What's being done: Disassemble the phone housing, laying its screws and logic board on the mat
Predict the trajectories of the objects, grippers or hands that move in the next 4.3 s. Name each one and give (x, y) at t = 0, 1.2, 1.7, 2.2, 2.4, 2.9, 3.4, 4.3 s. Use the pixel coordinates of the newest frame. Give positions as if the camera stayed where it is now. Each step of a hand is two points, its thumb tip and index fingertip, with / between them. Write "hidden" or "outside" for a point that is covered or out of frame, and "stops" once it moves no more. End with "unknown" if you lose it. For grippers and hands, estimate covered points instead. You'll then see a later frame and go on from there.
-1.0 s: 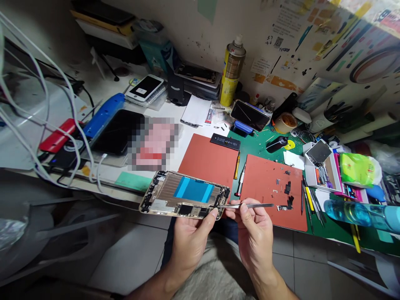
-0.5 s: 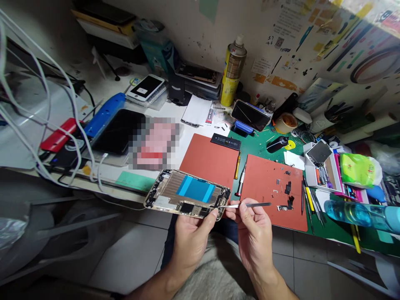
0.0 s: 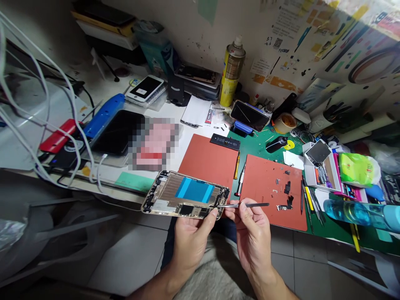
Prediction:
opened phone housing: (186, 196) (185, 199) (184, 197) (185, 195) (186, 197) (197, 200) (212, 243) (226, 223)
metal tweezers: (244, 205) (244, 201) (245, 202) (243, 206) (241, 208) (252, 204) (256, 204) (248, 205)
phone logic board: (190, 210) (192, 212) (191, 210) (190, 208) (192, 211) (202, 210) hidden hidden
left hand: (218, 207)/(214, 198) (218, 207)/(212, 193) (218, 205)/(212, 194) (218, 204)/(209, 190) (218, 207)/(213, 195) (225, 221)/(224, 202) unknown

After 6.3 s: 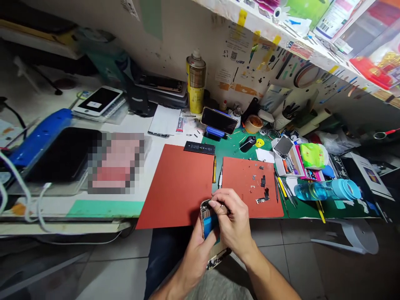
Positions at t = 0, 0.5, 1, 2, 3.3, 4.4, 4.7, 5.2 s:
opened phone housing: (211, 231) (211, 237) (213, 241) (213, 240) (208, 249) (212, 244) (213, 243) (215, 239)
metal tweezers: (224, 208) (222, 208) (223, 205) (224, 205) (240, 153) (239, 241) (232, 264) (230, 272)
small black phone component: hidden hidden hidden (212, 205) (233, 161) stops
phone logic board: hidden hidden hidden hidden (218, 234) (222, 230) stops
left hand: (219, 220)/(217, 205) (212, 215)/(214, 204) (212, 208)/(217, 204) (213, 209)/(218, 203) (210, 217)/(212, 216) (210, 208)/(214, 209) (212, 209)/(215, 210) (218, 208)/(216, 202)
right hand: (215, 201)/(208, 205) (216, 202)/(209, 206) (217, 204)/(212, 210) (216, 204)/(212, 209) (236, 161)/(236, 163) (231, 235)/(231, 241) (230, 248)/(229, 252) (233, 249)/(228, 246)

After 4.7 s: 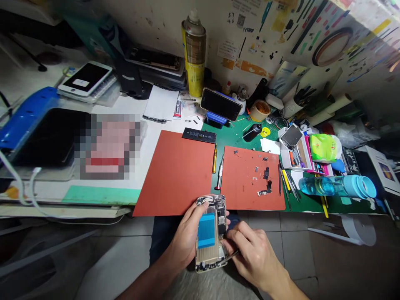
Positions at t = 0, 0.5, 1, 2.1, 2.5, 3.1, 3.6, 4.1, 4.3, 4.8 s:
opened phone housing: (211, 233) (212, 230) (210, 230) (211, 230) (211, 229) (212, 229) (213, 232) (212, 237) (212, 238) (212, 224)
metal tweezers: (229, 256) (227, 264) (227, 266) (226, 258) (226, 258) (228, 271) (227, 270) (233, 271) (235, 277) (243, 242)
phone logic board: (222, 221) (222, 220) (222, 220) (225, 210) (224, 209) (224, 214) (226, 216) (225, 220) (224, 221) (223, 215)
left hand: (211, 200)/(214, 201) (216, 200)/(215, 193) (217, 200)/(214, 190) (217, 199)/(212, 190) (218, 198)/(213, 190) (218, 199)/(212, 188) (217, 203)/(214, 190) (214, 203)/(217, 196) (213, 203)/(219, 201) (215, 201)/(211, 188)
right hand: (228, 240)/(226, 244) (230, 242)/(226, 238) (229, 255)/(224, 244) (238, 242)/(231, 223) (234, 239)/(228, 223) (235, 248)/(229, 235) (234, 250)/(229, 239) (230, 250)/(226, 239) (228, 249)/(227, 241) (226, 242)/(220, 245)

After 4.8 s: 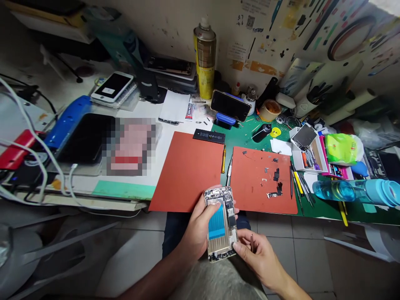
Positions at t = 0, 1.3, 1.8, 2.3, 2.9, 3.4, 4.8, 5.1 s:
opened phone housing: (221, 223) (203, 199) (203, 199) (203, 199) (203, 199) (203, 199) (202, 203) (201, 204)
metal tweezers: (251, 244) (294, 223) (293, 179) (289, 193) stops
silver screwdriver with red cap: (229, 172) (229, 172) (229, 172) (229, 172) (230, 167) (241, 168) (249, 185) (217, 201)
phone logic board: (231, 215) (212, 194) stops
right hand: (234, 242)/(229, 245) (293, 220)/(289, 216) (298, 193)/(291, 190) (278, 204)/(273, 199) (230, 178)/(229, 177) (242, 178)/(240, 174) (251, 188)/(258, 173) (221, 206)/(213, 203)

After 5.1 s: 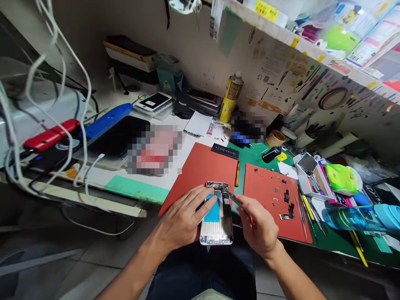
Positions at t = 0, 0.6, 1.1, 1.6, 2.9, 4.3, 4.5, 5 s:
silver screwdriver with red cap: (241, 205) (219, 210) (219, 210) (219, 211) (213, 208) (210, 199) stops
left hand: (205, 213)/(216, 199) (202, 211)/(213, 199) (202, 210)/(214, 197) (203, 209)/(214, 197) (199, 207)/(207, 205) (200, 209)/(209, 202) stops
right hand: (242, 213)/(239, 205) (216, 221)/(210, 210) (214, 220)/(209, 210) (213, 220)/(210, 210) (210, 216)/(208, 209) (205, 216)/(205, 210) (203, 219)/(203, 213) (203, 217)/(201, 213)

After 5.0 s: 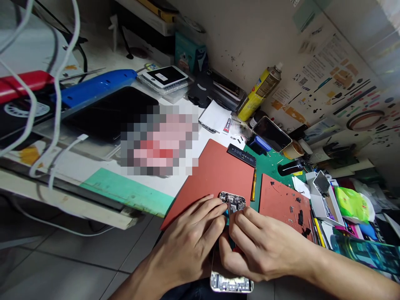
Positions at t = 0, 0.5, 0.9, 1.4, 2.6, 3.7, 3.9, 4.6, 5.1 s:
silver screwdriver with red cap: (231, 223) (231, 222) (231, 222) (233, 227) (303, 246) (306, 253) (290, 240) (288, 236) (287, 235)
left hand: (218, 234)/(230, 219) (219, 235)/(232, 220) (219, 235)/(231, 219) (220, 235)/(230, 222) (241, 246)/(252, 222) (297, 196)/(280, 196) (288, 184)/(278, 185) (281, 180)/(276, 181) (281, 182)/(276, 183)
right hand: (225, 249)/(221, 241) (224, 247)/(221, 240) (224, 248)/(221, 242) (226, 243)/(221, 236) (314, 247)/(307, 249) (307, 256)/(311, 257) (288, 242)/(293, 243) (288, 240)/(291, 239) (286, 237)/(291, 238)

